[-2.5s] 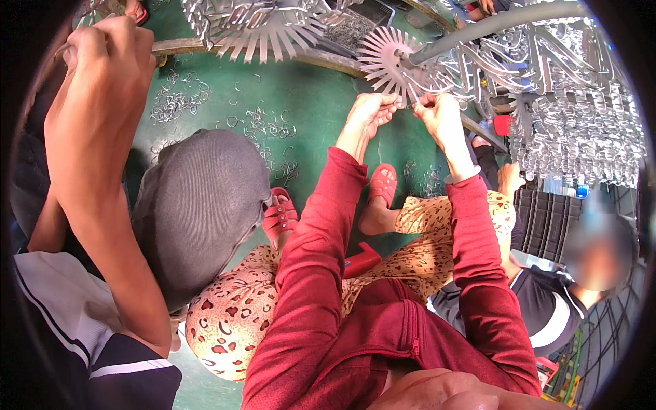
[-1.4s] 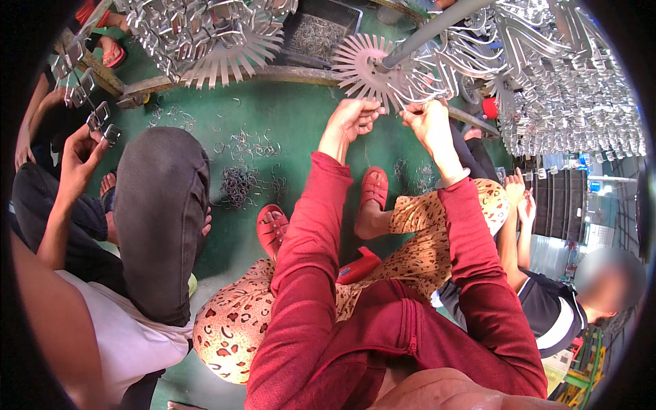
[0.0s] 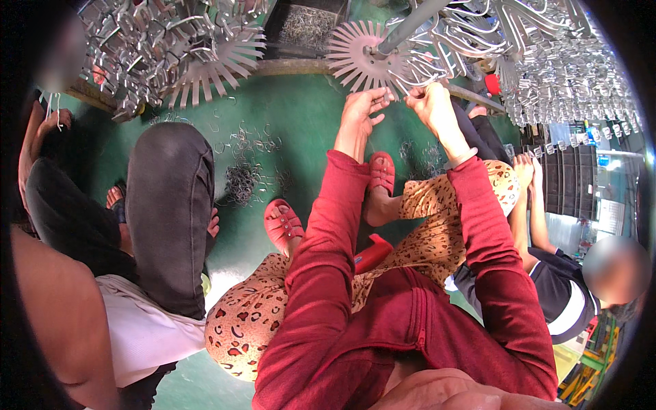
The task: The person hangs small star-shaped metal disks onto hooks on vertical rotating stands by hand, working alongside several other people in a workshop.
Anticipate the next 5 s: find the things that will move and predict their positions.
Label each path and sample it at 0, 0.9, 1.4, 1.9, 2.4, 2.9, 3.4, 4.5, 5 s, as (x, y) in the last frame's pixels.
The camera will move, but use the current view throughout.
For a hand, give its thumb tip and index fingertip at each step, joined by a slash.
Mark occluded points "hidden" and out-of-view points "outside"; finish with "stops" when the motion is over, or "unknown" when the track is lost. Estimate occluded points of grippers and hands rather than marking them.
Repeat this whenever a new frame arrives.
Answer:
metal rack pole with star-shaped disks: (408, 35) (408, 35) (408, 35) (407, 1) outside outside hidden hidden hidden
left hand: (383, 89)/(387, 90) (381, 89)/(385, 90) (376, 89)/(380, 90) (354, 81)/(356, 81) (315, 74)/(315, 77) (293, 80)/(296, 85) (299, 79)/(303, 85) (353, 89)/(340, 77) (371, 83)/(364, 74)
right hand: (406, 100)/(412, 94) (404, 94)/(407, 93) (397, 93)/(402, 90) (395, 104)/(397, 98) (464, 176)/(466, 166) (468, 192)/(476, 187) (536, 150)/(543, 121) (539, 65)/(543, 42) (499, 227)/(493, 205)

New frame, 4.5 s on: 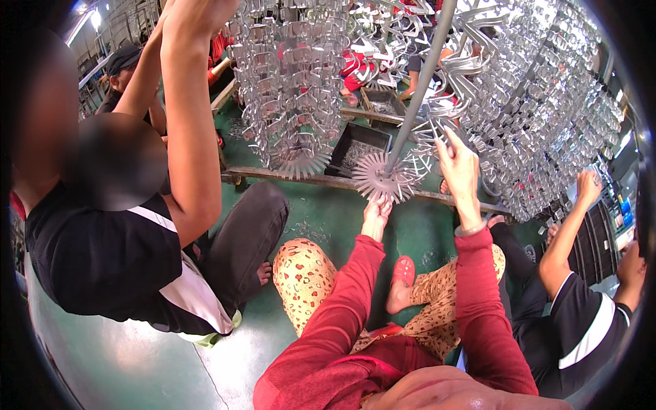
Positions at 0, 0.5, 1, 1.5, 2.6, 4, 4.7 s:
metal rack pole with star-shaped disks: (427, 82) (429, 81) (443, 90) stops
left hand: (382, 197)/(376, 191) (394, 194)/(392, 190) (386, 219)/(376, 215) (361, 254)/(352, 248) (378, 226)/(371, 226) (373, 221)/(363, 224) (372, 216)/(356, 227)
right hand: (437, 143)/(446, 131) (445, 238)/(438, 225) (420, 241)/(418, 233) (411, 230)/(401, 225) (383, 223)/(382, 232) (383, 217)/(379, 226) (388, 214)/(379, 215)

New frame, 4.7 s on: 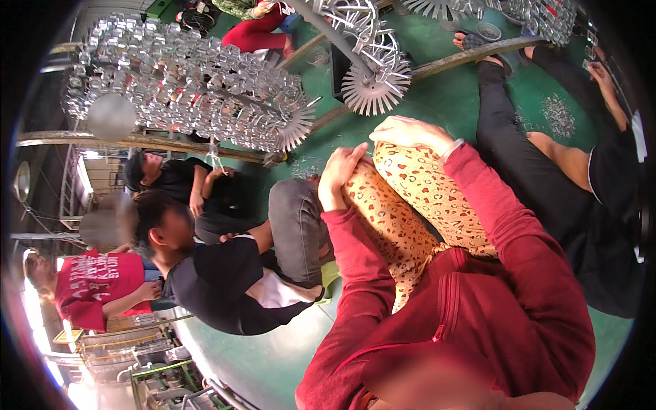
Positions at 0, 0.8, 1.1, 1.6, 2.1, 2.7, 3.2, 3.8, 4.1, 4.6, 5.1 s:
left hand: (366, 146)/(365, 161) (309, 227)/(324, 245) (324, 199)/(334, 215) (365, 146)/(368, 159) (379, 133)/(385, 147) (391, 141)/(388, 146) (413, 159)/(409, 151) (404, 259)/(396, 263) (384, 228)/(380, 224) (367, 198)/(362, 192) (367, 205)/(362, 201)
right hand: (374, 139)/(377, 138) (365, 157)/(355, 154) (362, 160)/(360, 157) (441, 132)/(431, 133) (481, 127)/(468, 131) (464, 137)/(453, 137) (382, 137)/(378, 134) (419, 168)/(418, 158) (429, 190)/(423, 187) (429, 201)/(425, 199) (418, 205)/(412, 202)

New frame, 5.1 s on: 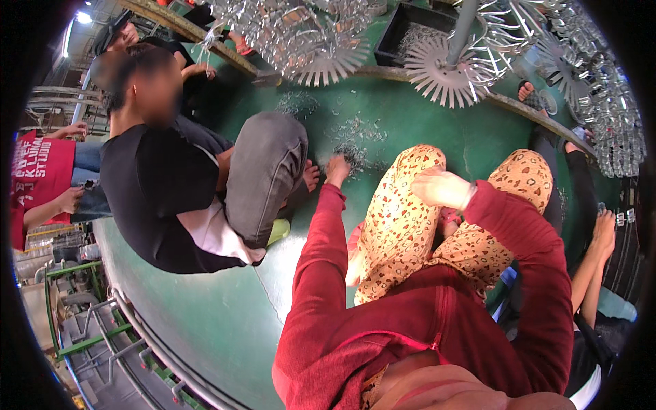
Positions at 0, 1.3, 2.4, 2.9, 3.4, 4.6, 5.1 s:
left hand: (348, 166)/(343, 160) (367, 128)/(359, 125) unknown
right hand: (421, 197)/(416, 192) (532, 210)/(508, 199) (418, 329)/(374, 286) (403, 390)/(347, 352) outside/(440, 373) (548, 305)/(506, 266) unknown

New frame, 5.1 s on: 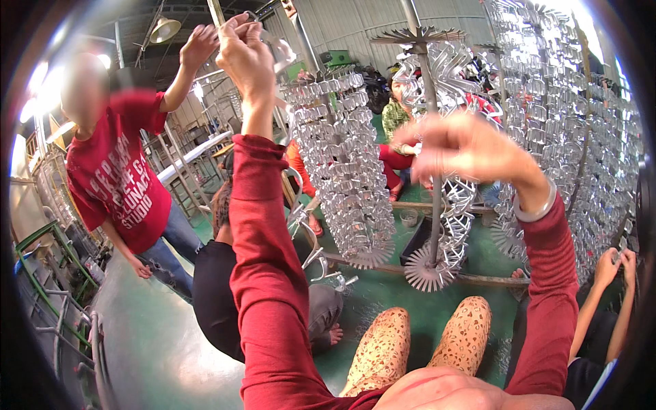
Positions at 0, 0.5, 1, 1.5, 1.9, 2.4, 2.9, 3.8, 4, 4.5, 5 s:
string of curved silver metal parts: (298, 190) (350, 182) (430, 182) (429, 179) (419, 172) (438, 163) (424, 158) (414, 165) (413, 165) (405, 161) (418, 163)
left hand: (260, 22)/(244, 18) (329, 35)/(324, 22) (410, 45)/(410, 34) (409, 38)/(411, 29) (404, 37)/(409, 28) (418, 34)/(423, 24) (412, 33)/(413, 23) (404, 30)/(406, 23) (406, 34)/(408, 26) (406, 35)/(404, 29) (414, 45)/(397, 34)
right hand: (421, 162)/(400, 148) outside outside (454, 11)/(433, 2) (444, 22)/(420, 18) (439, 12)/outside (441, 16)/outside (431, 75)/(433, 63) (430, 81)/(430, 70) (410, 86)/(404, 82) (407, 100)/(400, 82)

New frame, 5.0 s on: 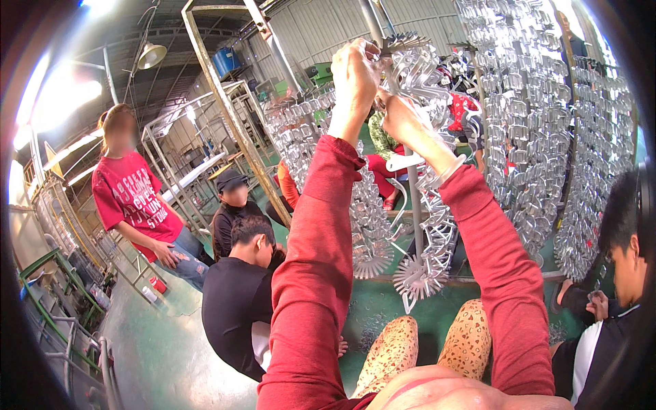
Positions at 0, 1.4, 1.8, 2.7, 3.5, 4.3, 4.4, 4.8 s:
string of curved silver metal parts: (402, 172) (415, 216) (415, 216) (421, 184) (409, 220) (403, 217) (410, 208) (413, 213)
left hand: (387, 60)/(371, 52) (405, 260)/(400, 225) (395, 226)/(410, 221) (434, 146)/(427, 147) (401, 133)/(384, 125) (410, 134)/(398, 139) (404, 146)/(392, 156) (413, 260)/(412, 232)
right hand: (386, 113)/(379, 97) (456, 111)/(447, 97) (434, 213)/(445, 193) (438, 199)/(445, 181) (433, 157)/(429, 146) (412, 201)/(424, 187) (420, 201)/(426, 191) (419, 199)/(419, 189)

